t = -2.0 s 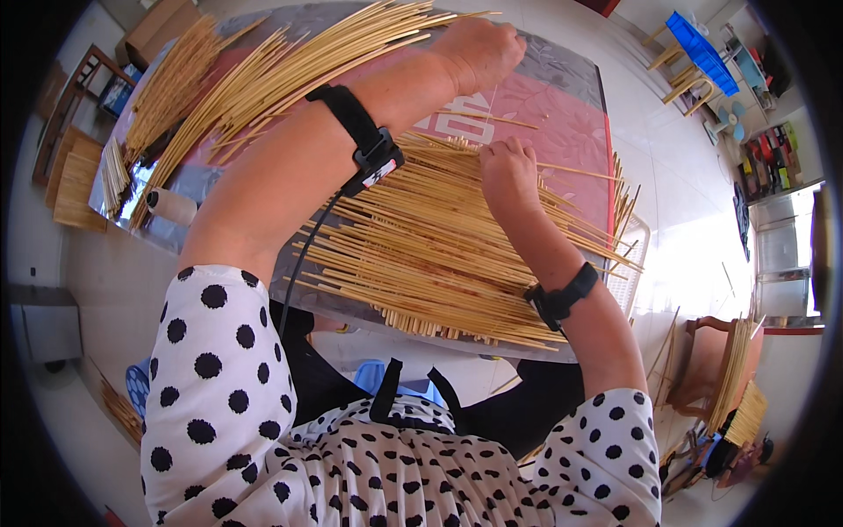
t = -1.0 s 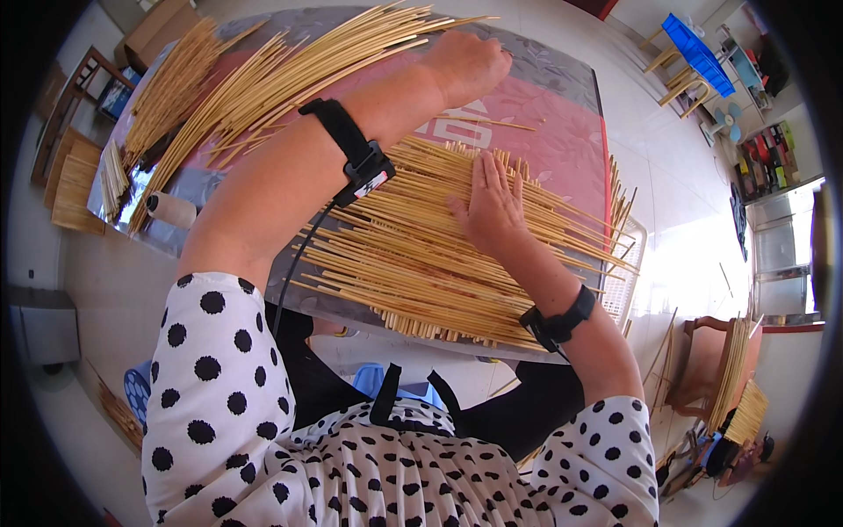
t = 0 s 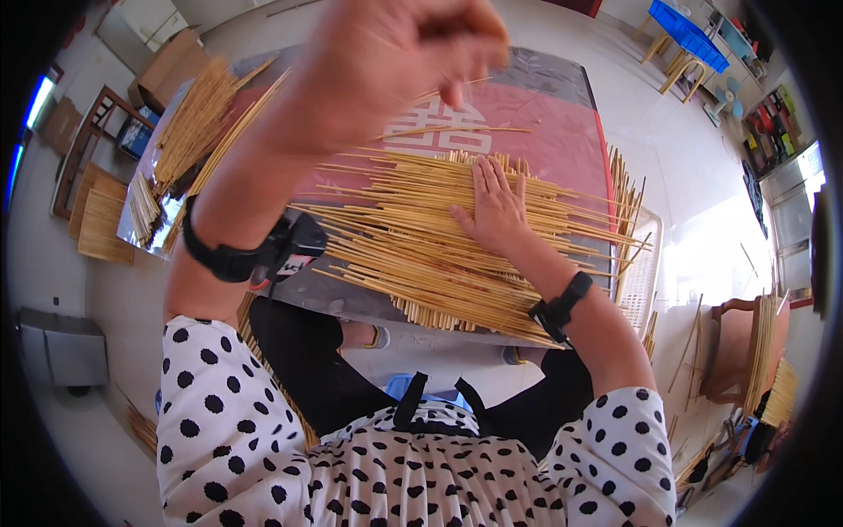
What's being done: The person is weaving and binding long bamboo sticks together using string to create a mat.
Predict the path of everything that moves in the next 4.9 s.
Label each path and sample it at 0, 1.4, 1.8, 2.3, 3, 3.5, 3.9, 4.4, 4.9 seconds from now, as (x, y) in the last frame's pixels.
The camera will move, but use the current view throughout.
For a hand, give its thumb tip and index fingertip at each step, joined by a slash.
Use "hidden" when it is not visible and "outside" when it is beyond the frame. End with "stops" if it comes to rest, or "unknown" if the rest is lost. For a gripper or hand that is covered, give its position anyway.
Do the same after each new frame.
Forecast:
pair of long bamboo sticks: hidden (375, 111) (402, 37) (520, 174) (466, 229) (512, 197) (534, 195) (488, 145) (475, 151)
needle with white string: (477, 92) (461, 247) stops
left hand: (496, 62)/(495, 54) (374, 125)/(375, 125) (380, 53)/(380, 46) (465, 215)/(462, 218) (362, 229)/(381, 249) (388, 244)/(399, 220) (411, 230)/(423, 207) (370, 149)/(377, 148) (397, 148)/(401, 146)
right hand: (454, 206)/(480, 162) (463, 205)/(483, 157) (502, 182)/(503, 137) (577, 149)/(546, 132) (666, 181)/(654, 166) (650, 182)/(639, 173) (634, 177)/(624, 172) (607, 164)/(594, 167) (555, 152)/(553, 144)

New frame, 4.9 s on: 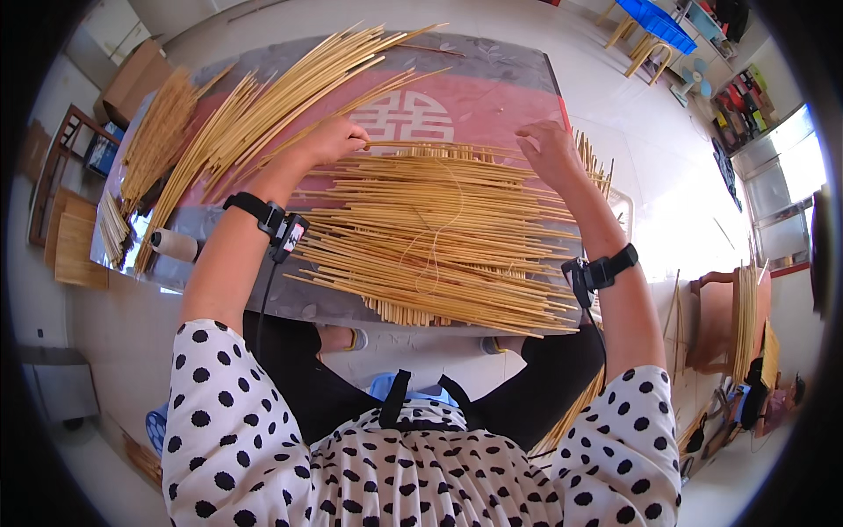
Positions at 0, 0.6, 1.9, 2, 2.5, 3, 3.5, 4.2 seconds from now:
pair of long bamboo sticks: (441, 144) (440, 151) (431, 133) (447, 138) (486, 142) (487, 162) (438, 200) (457, 208)
needle with white string: (433, 241) (433, 241) (433, 241) (433, 241) (431, 225) (437, 220) (453, 253) (444, 259)
left hand: (363, 145)/(366, 143) (371, 152)/(373, 150) (364, 118)/(371, 106) (363, 109)/(372, 94) (412, 211)/(408, 215) (410, 217)/(414, 215) (439, 259)/(437, 253) (432, 283)/(429, 273)
right hand: (523, 140)/(521, 132) (509, 145)/(508, 142) (464, 145)/(464, 146) (478, 149)/(477, 152) (516, 172)/(514, 185) (513, 190)/(512, 206) (458, 225)/(456, 240) (485, 240)/(471, 240)

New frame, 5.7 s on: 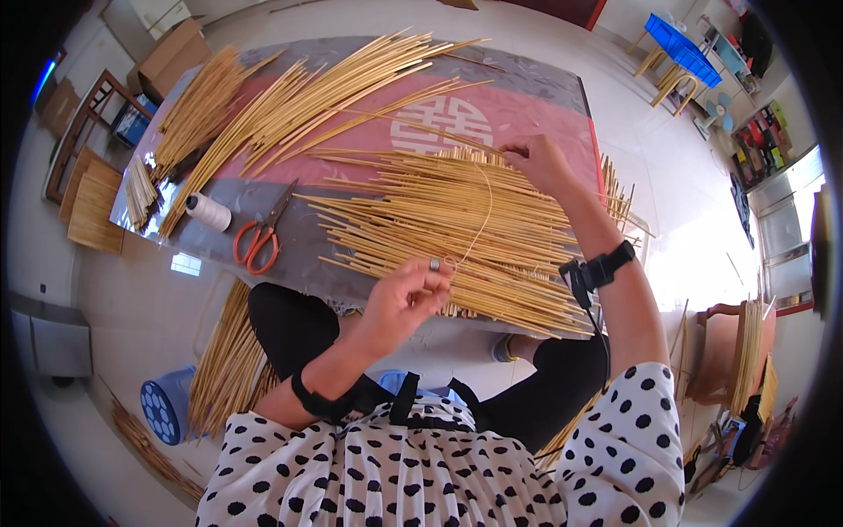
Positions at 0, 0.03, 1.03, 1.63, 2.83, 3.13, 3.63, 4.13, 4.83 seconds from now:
pair of long bamboo sticks: (481, 146) (481, 145) (472, 154) (473, 162) (498, 213) (496, 222) (506, 226) (507, 233) (490, 227)
needle with white string: (458, 263) (456, 267) (455, 282) (476, 231) (505, 271) (506, 274) (514, 278) (512, 281) (505, 256)
left hand: (444, 306)/(446, 301) (444, 309)/(447, 305) (447, 320)/(450, 315) (463, 248)/(464, 243) (484, 285)/(491, 268) (486, 290)/(491, 273) (487, 291)/(496, 277) (490, 287)/(497, 276) (493, 267)/(491, 269)
right hand: (506, 157)/(503, 150) (504, 155)/(501, 148) (487, 157)/(481, 151) (504, 184)/(494, 175) (525, 245)/(513, 233) (526, 253)/(516, 241) (535, 262)/(521, 261) (531, 273)/(519, 275) (522, 259)/(526, 240)

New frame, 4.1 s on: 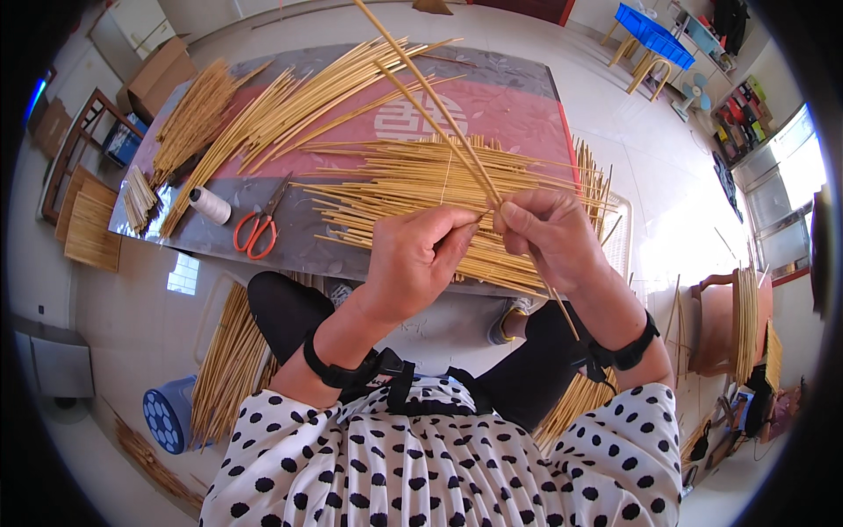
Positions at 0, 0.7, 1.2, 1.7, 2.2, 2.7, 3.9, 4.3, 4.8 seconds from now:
pair of long bamboo sticks: (478, 179) (463, 177) (460, 173) (484, 126) (489, 108) (488, 114) (451, 117) (448, 117) (437, 140)
needle with white string: (485, 213) (478, 199) (482, 182) (497, 123) (497, 98) (491, 100) (468, 60) (454, 65) (422, 67)
left hand: (468, 226)/(472, 215) (470, 213)/(469, 217) (464, 194)/(462, 197) (450, 115)/(446, 106) (491, 105)/(482, 102) (487, 107)/(476, 111) (467, 48)/(468, 53) outside outside
right hand: (503, 211)/(493, 216) (494, 203)/(496, 186) (493, 197)/(492, 182) (507, 140)/(506, 130) (503, 117)/(503, 110) (500, 121)/(496, 114) (475, 126)/(474, 120) (473, 123)/(470, 117) (458, 143)/(455, 142)

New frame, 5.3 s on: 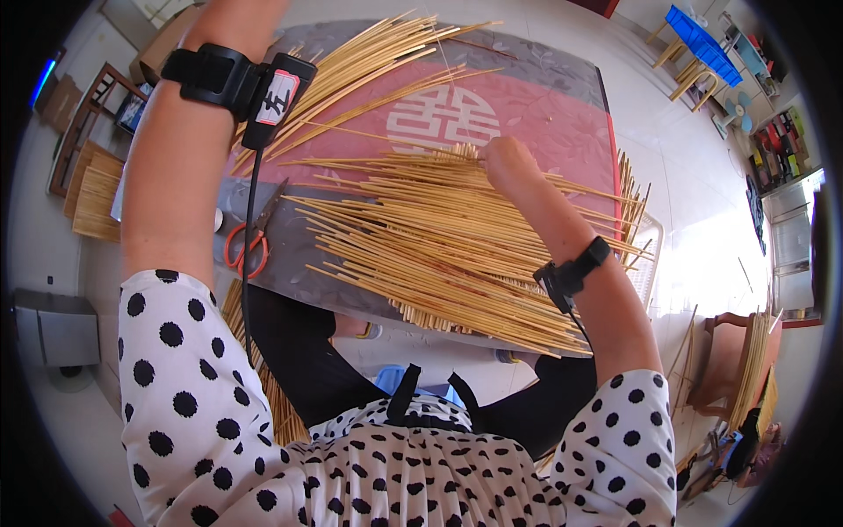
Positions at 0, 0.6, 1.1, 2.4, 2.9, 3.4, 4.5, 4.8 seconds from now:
bamboo stick mat: (448, 241) (448, 241) (448, 241) (448, 241) (448, 241) (448, 241) (468, 240) (466, 246)
needle with white string: (445, 63) outside (535, 7) (462, 71) (471, 52) (509, 33) (508, 106) (506, 128)
left hand: outside outside (529, 28)/(525, 34) (457, 54)/(458, 61) (478, 41)/(479, 44) (512, 4)/(515, 5) unknown
right hand: (490, 164)/(490, 163) (513, 126)/(511, 117) (512, 116)/(563, 53) (576, 146)/(581, 147) (526, 175)/(534, 146) (484, 189)/(498, 149) (490, 214)/(511, 173) (486, 265)/(508, 216)

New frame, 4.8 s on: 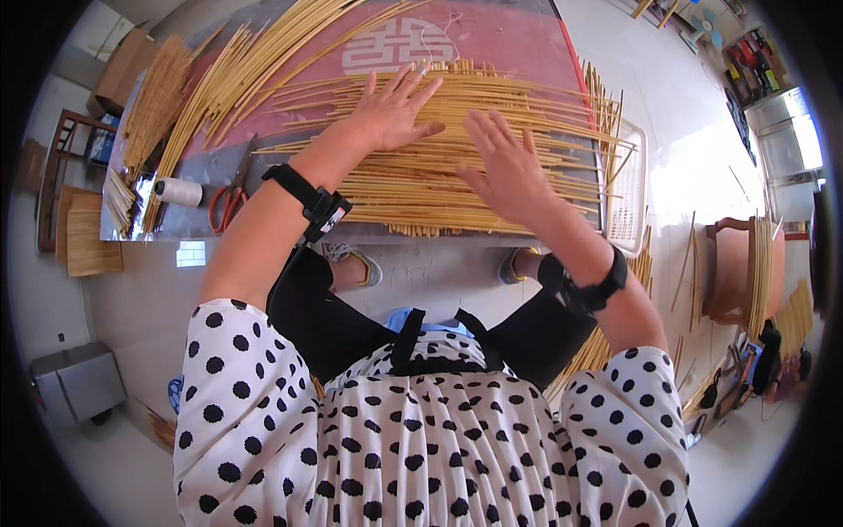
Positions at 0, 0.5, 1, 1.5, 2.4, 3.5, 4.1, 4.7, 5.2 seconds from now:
left hand: (441, 130)/(433, 77) (428, 263)/(431, 205) (427, 262)/(430, 217) (416, 238)/(423, 224) (422, 245)/(427, 211) (432, 142)/(426, 90) (432, 109)/(426, 78) (439, 108)/(421, 75) (444, 105)/(425, 72)
right hand: (462, 169)/(473, 119) (487, 229)/(503, 181) (481, 231)/(500, 183) (483, 230)/(495, 182) (500, 224)/(498, 206) (437, 118)/(455, 82) (438, 109)/(455, 79) (445, 102)/(469, 73) (452, 103)/(474, 73)

